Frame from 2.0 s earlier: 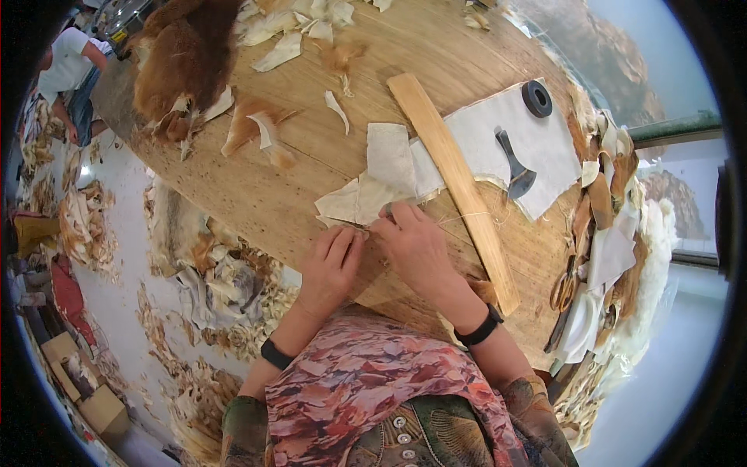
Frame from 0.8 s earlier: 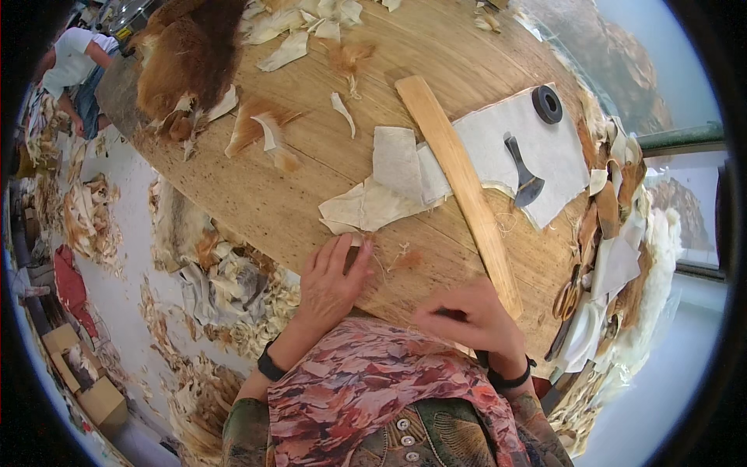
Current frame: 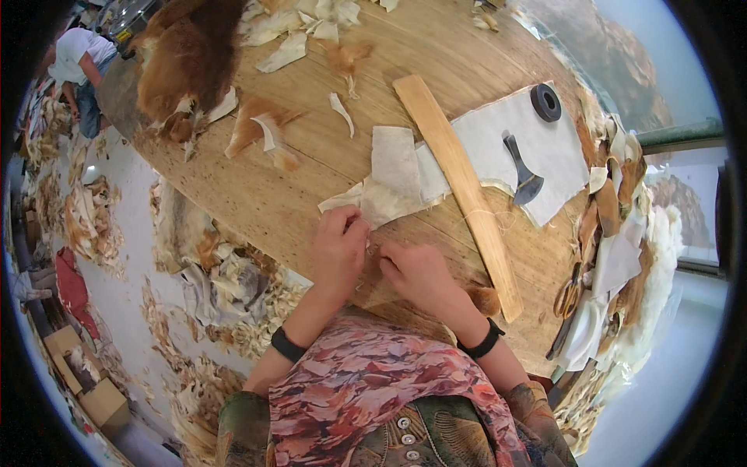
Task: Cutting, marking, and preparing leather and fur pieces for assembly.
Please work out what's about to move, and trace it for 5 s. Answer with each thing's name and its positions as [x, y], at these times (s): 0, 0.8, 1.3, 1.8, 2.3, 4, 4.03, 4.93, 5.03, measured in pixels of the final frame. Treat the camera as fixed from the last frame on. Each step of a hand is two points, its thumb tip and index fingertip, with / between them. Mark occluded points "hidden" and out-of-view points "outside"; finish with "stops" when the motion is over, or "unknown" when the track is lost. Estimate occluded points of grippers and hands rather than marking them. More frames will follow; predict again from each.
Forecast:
needle with pale thread: [371, 246] [351, 269] [364, 240] [366, 237] [369, 233] [436, 205] [430, 211] [361, 240] [362, 239]
small cream leather scrap: hidden hidden hidden hidden [324, 226] [362, 237] [362, 238] [358, 238] [353, 236]
left hand: [364, 229]/[364, 220] [357, 240]/[357, 228] [351, 237]/[350, 226] [356, 239]/[357, 230] [362, 243]/[361, 233] [355, 237]/[355, 230] [354, 236]/[353, 230] [353, 237]/[353, 220] [353, 236]/[354, 222]
right hand: [381, 261]/[383, 256] [361, 284]/[358, 279] [373, 251]/[375, 242] [372, 248]/[379, 243] [372, 247]/[379, 242] [465, 201]/[461, 209] [453, 212]/[450, 218] [369, 258]/[372, 251] [369, 258]/[373, 249]

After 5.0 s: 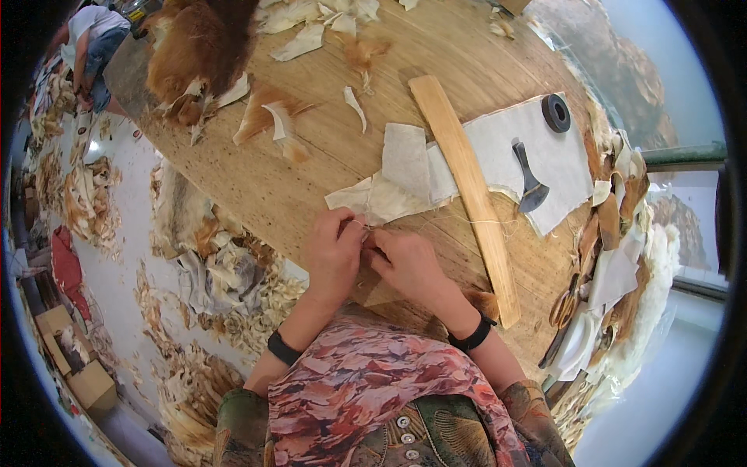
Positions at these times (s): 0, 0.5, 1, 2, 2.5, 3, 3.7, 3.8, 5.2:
needle with pale thread: [366, 236] [374, 235] [444, 210] [401, 251] [383, 268] [402, 252] [426, 241] [428, 242] [415, 246]
small cream leather scrap: [357, 232] [329, 219] [367, 233] [335, 224] hidden hidden hidden hidden [351, 232]
left hand: [357, 233]/[360, 219] [363, 241]/[363, 226] [359, 230]/[360, 222] [386, 254]/[386, 244] [361, 237]/[360, 229] [364, 231]/[361, 225] [364, 232]/[372, 225] [363, 232]/[371, 227] [313, 212]/[310, 211]
right hand: [372, 256]/[377, 247] [374, 254]/[374, 241] [495, 198]/[490, 200] [380, 284]/[377, 279] [391, 281]/[391, 277] [424, 242]/[420, 243] [510, 236]/[501, 238] [509, 240]/[499, 243] [493, 277]/[486, 266]

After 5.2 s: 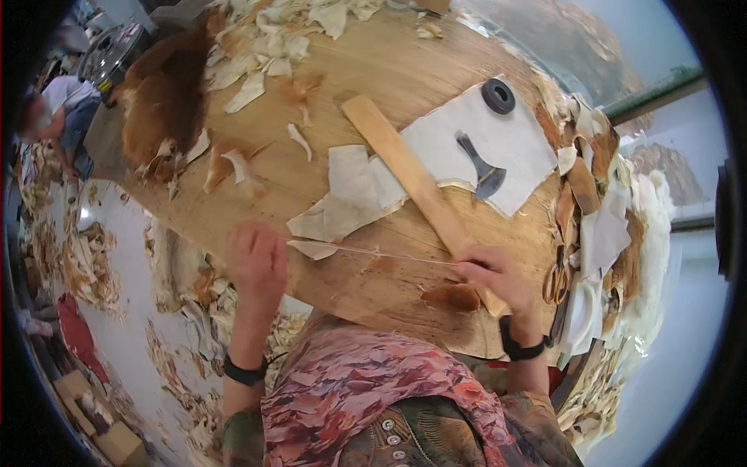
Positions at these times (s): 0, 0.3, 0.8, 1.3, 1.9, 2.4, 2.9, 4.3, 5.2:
needle with pale thread: [373, 252] [372, 240] [374, 244] [332, 241] [322, 238] [322, 237] [320, 238] [320, 239] [316, 230]
left hand: [278, 238]/[274, 236] [235, 248]/[231, 249] [229, 249]/[225, 251] [304, 245]/[303, 230] [305, 237]/[303, 230] stops
right hand: [461, 267]/[453, 259] [529, 231]/[527, 230] [585, 204]/[581, 198] [344, 238]/[348, 224] [324, 246]/[328, 228] stops

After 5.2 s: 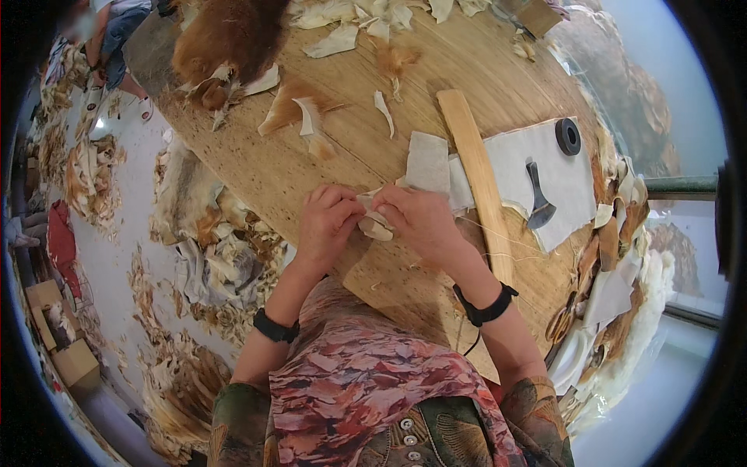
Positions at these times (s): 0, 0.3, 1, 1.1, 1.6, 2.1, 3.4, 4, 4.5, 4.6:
needle with pale thread: [371, 210] [376, 211] [372, 220] [372, 219] [368, 221] [370, 216] [410, 240] [369, 238] [380, 230] [380, 229]
stitched cream hide panel: [373, 198] [373, 200] [371, 198] [370, 197] [394, 189] hidden [403, 201] stops
left hand: [358, 218]/[357, 209] [359, 219]/[358, 212] [358, 218]/[359, 211] [357, 218]/[359, 211] [361, 218]/[358, 212] [358, 217]/[359, 210] [355, 235]/[360, 222] [372, 231]/[371, 220] [367, 221]/[367, 216] [364, 222]/[365, 218]
right hand: [389, 206]/[385, 200] [388, 204]/[386, 203] [374, 225]/[382, 207] [372, 227]/[380, 208] [372, 225]/[361, 193] [379, 208]/[377, 206] [451, 256]/[458, 249] [384, 235]/[381, 232] [390, 254]/[392, 249] [393, 251]/[394, 245]

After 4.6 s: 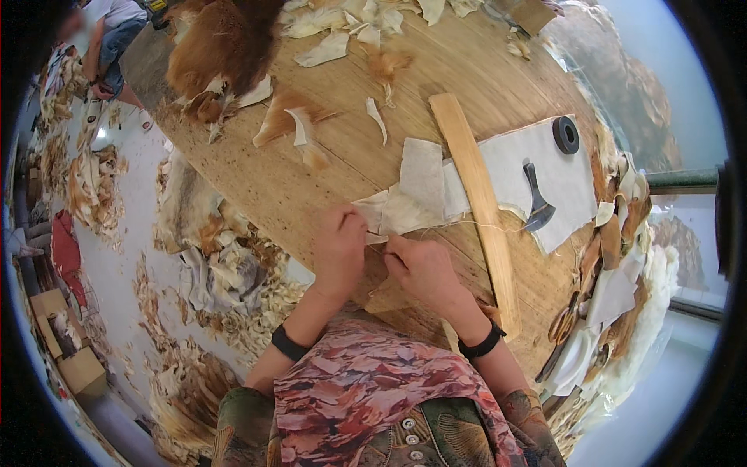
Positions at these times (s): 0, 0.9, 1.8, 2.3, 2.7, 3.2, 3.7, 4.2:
needle with pale thread: [376, 236] [365, 231] [362, 259] [370, 238] [432, 221] [417, 240] [408, 275] [426, 278]
small cream leather scrap: [376, 238] [370, 222] [370, 230] [367, 232] [368, 231] [369, 228] hidden hidden
stitched cream hide panel: [394, 212] [390, 207] [392, 212] [392, 212] [392, 212] [392, 212] [373, 206] [373, 206]
left hand: [359, 229]/[360, 225] [368, 241]/[368, 220] [355, 230]/[350, 223] [349, 231]/[348, 224] [348, 228]/[348, 222] [354, 234]/[361, 231] [338, 225]/[344, 216] [343, 221]/[336, 219]
right hand: [389, 257]/[390, 251] [382, 239]/[385, 238] [381, 282]/[381, 276] [386, 257]/[386, 254] [503, 184]/[495, 186] [503, 232]/[490, 244] [443, 284]/[442, 240] [476, 314]/[468, 305]

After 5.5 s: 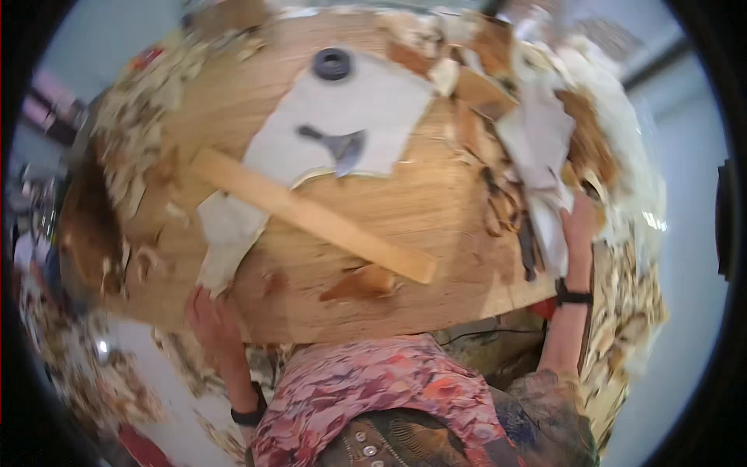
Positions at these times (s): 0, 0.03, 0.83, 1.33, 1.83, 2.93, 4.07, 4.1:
white fabric pattern template: [313, 134] [313, 134] [313, 134] [290, 147] [273, 156] [259, 162] [226, 182] [226, 182]
black flared-blade leather knife: [336, 145] [336, 145] [336, 145] [336, 145] [336, 145] [319, 141] [247, 284] [241, 286]
left hand: [216, 301]/[205, 289] [215, 304]/[202, 293] [256, 325]/[242, 305] [248, 320]/[237, 304] [248, 320]/[240, 309] [216, 286]/[208, 288] [213, 303]/[208, 302] [213, 303]/[208, 301]
right hand: [566, 207]/[574, 189] [558, 201]/[567, 180] [427, 293]/[422, 285] [240, 270]/[235, 257] [230, 283]/[216, 279] [312, 175]/[310, 170] [212, 269]/[228, 272] [208, 280]/[222, 286]

